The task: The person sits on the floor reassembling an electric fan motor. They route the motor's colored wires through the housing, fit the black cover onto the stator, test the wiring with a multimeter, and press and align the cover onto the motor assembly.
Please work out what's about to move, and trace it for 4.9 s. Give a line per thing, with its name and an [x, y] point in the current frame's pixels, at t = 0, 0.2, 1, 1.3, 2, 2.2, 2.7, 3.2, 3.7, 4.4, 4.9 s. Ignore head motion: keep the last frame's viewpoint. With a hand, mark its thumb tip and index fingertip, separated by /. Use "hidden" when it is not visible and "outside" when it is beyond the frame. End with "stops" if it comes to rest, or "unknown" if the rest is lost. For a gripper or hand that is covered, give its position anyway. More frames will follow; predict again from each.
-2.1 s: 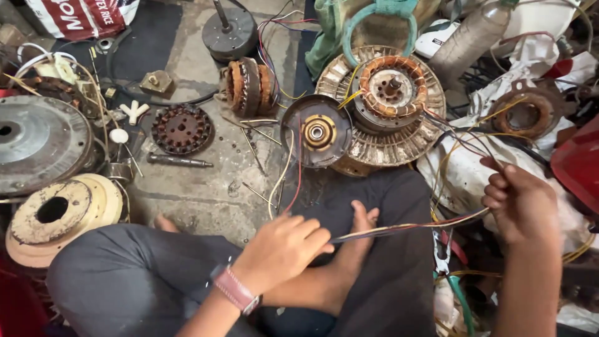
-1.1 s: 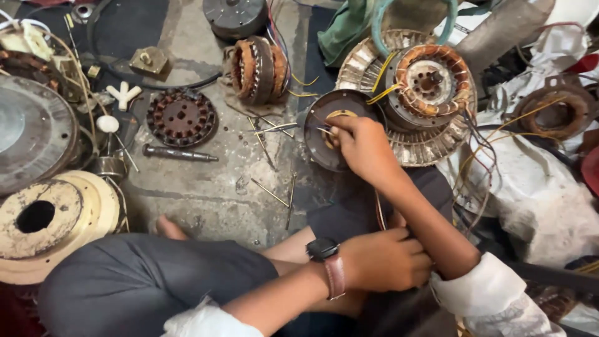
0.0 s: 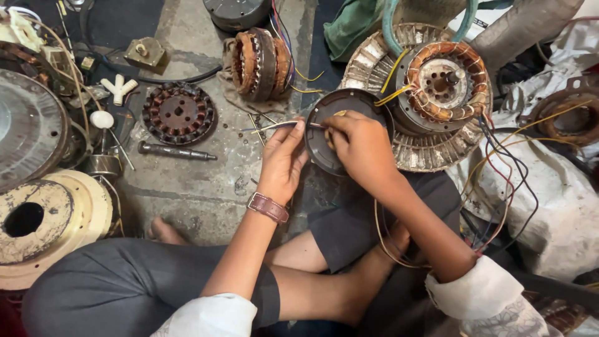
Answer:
round black motor cover: [344, 129] [344, 129] [358, 131] [362, 126] [359, 135] [358, 135] [348, 140] [338, 151] [338, 161] [331, 153] [329, 154]
bundle of multicolored motor wires: [388, 253] [385, 252] [363, 259] [347, 229] [350, 223] [346, 226] [336, 218] [346, 216] [328, 155] [321, 149] [246, 112]
left hand: [301, 122]/[304, 117] [300, 120]/[303, 114] [295, 128]/[300, 108] [287, 109]/[294, 95] [290, 119]/[295, 109] [289, 113]/[296, 103] [286, 114]/[290, 107] [286, 113]/[288, 110] [233, 44]/[237, 55] [280, 85]/[298, 93] [76, 24]/[99, 11]
right hand: [333, 131]/[325, 121] [322, 128]/[324, 122] [315, 136]/[324, 137] [304, 120]/[304, 119] [314, 116]/[313, 112] [311, 124]/[314, 121] [323, 112]/[323, 89] [325, 129]/[313, 114] [347, 129]/[331, 116] [342, 127]/[322, 113] [338, 130]/[323, 118]

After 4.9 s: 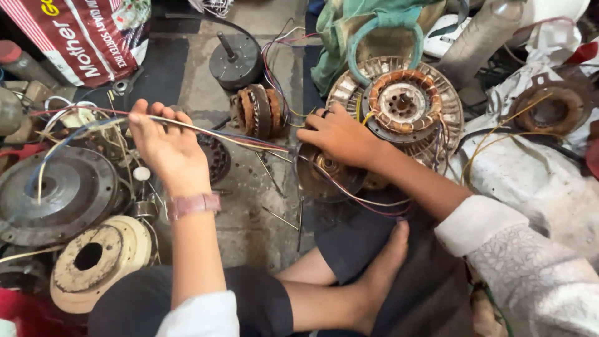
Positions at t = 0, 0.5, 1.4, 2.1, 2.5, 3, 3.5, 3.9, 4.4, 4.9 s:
round black motor cover: [331, 170] [331, 175] [345, 177] [348, 183] [370, 181] [384, 179] [384, 165] [393, 156] [399, 163] [391, 147]
bundle of multicolored motor wires: [239, 140] [266, 149] [250, 151] [250, 176] [300, 213] [337, 205] [353, 123] [378, 76] [358, 201] [382, 196]
pair of yellow motor wires: [363, 112] [363, 112] [363, 112] [363, 112] [363, 112] [363, 112] [363, 112] [363, 112] [331, 138] [313, 137]
left hand: [117, 100]/[131, 89] [287, 140]/[298, 135] [201, 126]/[214, 124] [306, 181]/[305, 174] [364, 201]/[360, 192] [409, 187]/[405, 180] [386, 120]/[389, 123] [396, 69]/[394, 84] [347, 141]/[356, 151] [341, 131]/[342, 130]
right hand: [320, 145]/[304, 136] [317, 146]/[299, 137] [324, 146]/[309, 144] [347, 179]/[339, 157] [368, 217]/[386, 203] [379, 198]/[411, 189] [379, 185]/[412, 174] [396, 177]/[422, 157] [418, 183]/[433, 164] [420, 161]/[428, 155]

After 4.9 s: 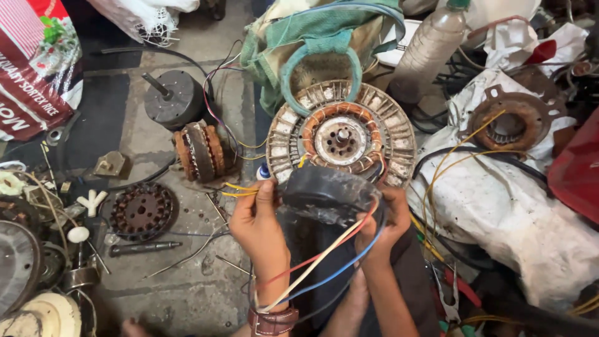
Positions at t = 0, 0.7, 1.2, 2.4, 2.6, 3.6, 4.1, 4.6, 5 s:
round black motor cover: [329, 195] [337, 180] [352, 187] [359, 181] [363, 186] [345, 181] [345, 182] [350, 186] [355, 182]
bundle of multicolored motor wires: [323, 257] [298, 220] [351, 233] [358, 126] [351, 148] [361, 181] [341, 186] [366, 173] [368, 167]
pair of yellow motor wires: [241, 191] [243, 153] stops
left hand: [267, 184]/[271, 181] [245, 176]/[245, 196] [384, 182]/[385, 167] [408, 94]/[398, 93] [413, 146]/[407, 119] [363, 158]/[361, 147] [354, 156]/[350, 149] [378, 151]/[366, 146] [383, 138]/[381, 130]
right hand: [360, 213]/[375, 198] [360, 198]/[401, 175] [349, 214]/[383, 192] [368, 192]/[386, 174] [360, 199]/[386, 181] [383, 177]/[382, 172] [376, 181]/[382, 174] [374, 188]/[375, 177] [376, 191]/[372, 176]

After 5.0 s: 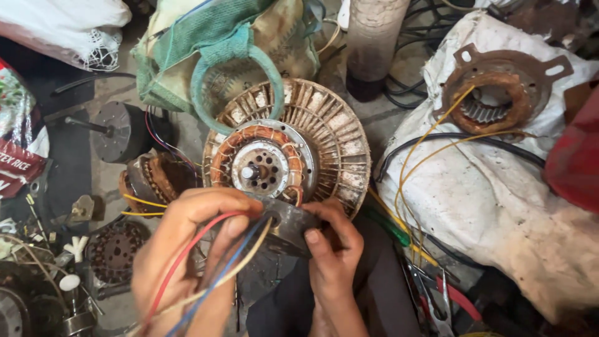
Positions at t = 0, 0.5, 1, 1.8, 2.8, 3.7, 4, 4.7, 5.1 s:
round black motor cover: [281, 225] [284, 224] [259, 244] [244, 234] [248, 238] [253, 264] [255, 253] [269, 238] [258, 233]
bundle of multicolored motor wires: [215, 267] [208, 258] [165, 283] [186, 215] [242, 284] [327, 327] [338, 335] [317, 276] [301, 267]
pair of yellow motor wires: [145, 206] [145, 206] [145, 206] [135, 217] [148, 220] [135, 237] [135, 237] [135, 237] [149, 228]
left hand: [247, 208]/[240, 198] [277, 213]/[260, 198] [220, 262]/[205, 234] [199, 254]/[194, 218] [186, 240]/[203, 213] [313, 284]/[220, 244] [317, 272]/[257, 234] [332, 243]/[248, 185] [201, 242]/[215, 226]
right hand: [307, 233]/[305, 209] [299, 235]/[321, 201] [274, 243]/[300, 216] [303, 223]/[292, 213] [311, 250]/[311, 231] [320, 237]/[315, 231] [327, 248]/[321, 241] [331, 194]/[325, 187] [335, 194]/[329, 185]

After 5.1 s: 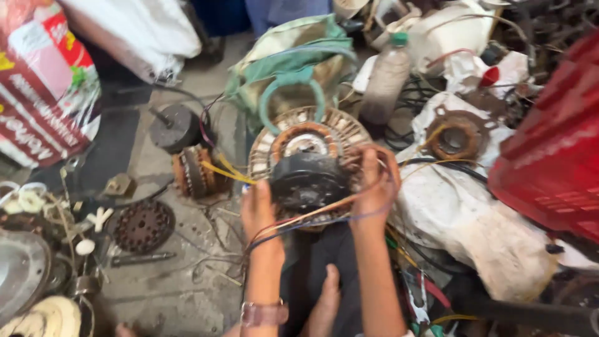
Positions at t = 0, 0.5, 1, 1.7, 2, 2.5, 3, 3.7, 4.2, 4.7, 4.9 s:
round black motor cover: [309, 183] [302, 185] [295, 178] [290, 187] [291, 187] [287, 193] stops
bundle of multicolored motor wires: [337, 206] [341, 218] [307, 192] [291, 186] [309, 194] [309, 240] [325, 250] [336, 250] [361, 254] [352, 255] [355, 257]
pair of yellow motor wires: [227, 171] [212, 172] [221, 143] [226, 144] [229, 136] [236, 130] [221, 156] [216, 163] [215, 156] [216, 159] [215, 161]
left hand: [264, 186]/[269, 184] [248, 174]/[253, 168] [264, 159]/[251, 149] [252, 157]/[255, 153] [253, 155]/[255, 151] [253, 150]/[262, 149] [254, 173]/[256, 161] [247, 177]/[259, 170] stops
right hand: [370, 152]/[364, 152] [357, 170]/[347, 170] [335, 168]/[341, 155] [317, 204]/[339, 189] [318, 206]/[338, 195] [296, 224]/[328, 207] [308, 216]/[331, 196] [313, 214]/[331, 194] [329, 219]/[335, 204] stops

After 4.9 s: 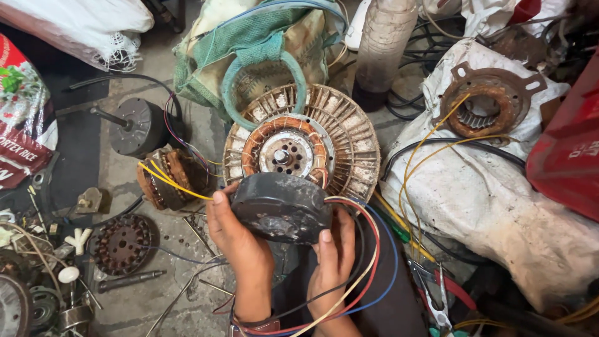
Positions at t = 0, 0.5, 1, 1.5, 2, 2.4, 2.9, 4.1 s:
round black motor cover: [281, 208] [281, 208] [282, 209] [283, 212] [270, 201] [272, 187] [263, 173] [275, 154]
bundle of multicolored motor wires: [368, 279] [368, 280] [366, 282] [366, 283] [338, 292] [276, 248] [269, 218] [271, 226]
pair of yellow motor wires: [175, 184] [176, 188] [173, 192] [173, 199] [193, 133] [210, 122] [210, 115] hidden
left hand: [215, 197]/[234, 189] [216, 198]/[235, 189] [218, 200]/[234, 192] [217, 206]/[234, 199] [207, 166]/[227, 167] [232, 154]/[243, 148] [230, 140]/[236, 134] [288, 92]/[294, 103]
right hand: [329, 232]/[336, 205] [329, 230]/[335, 204] [329, 230]/[336, 204] [331, 231]/[332, 206] [303, 242]/[311, 211] [314, 220]/[336, 189] [305, 203]/[325, 183] [298, 216]/[311, 215]

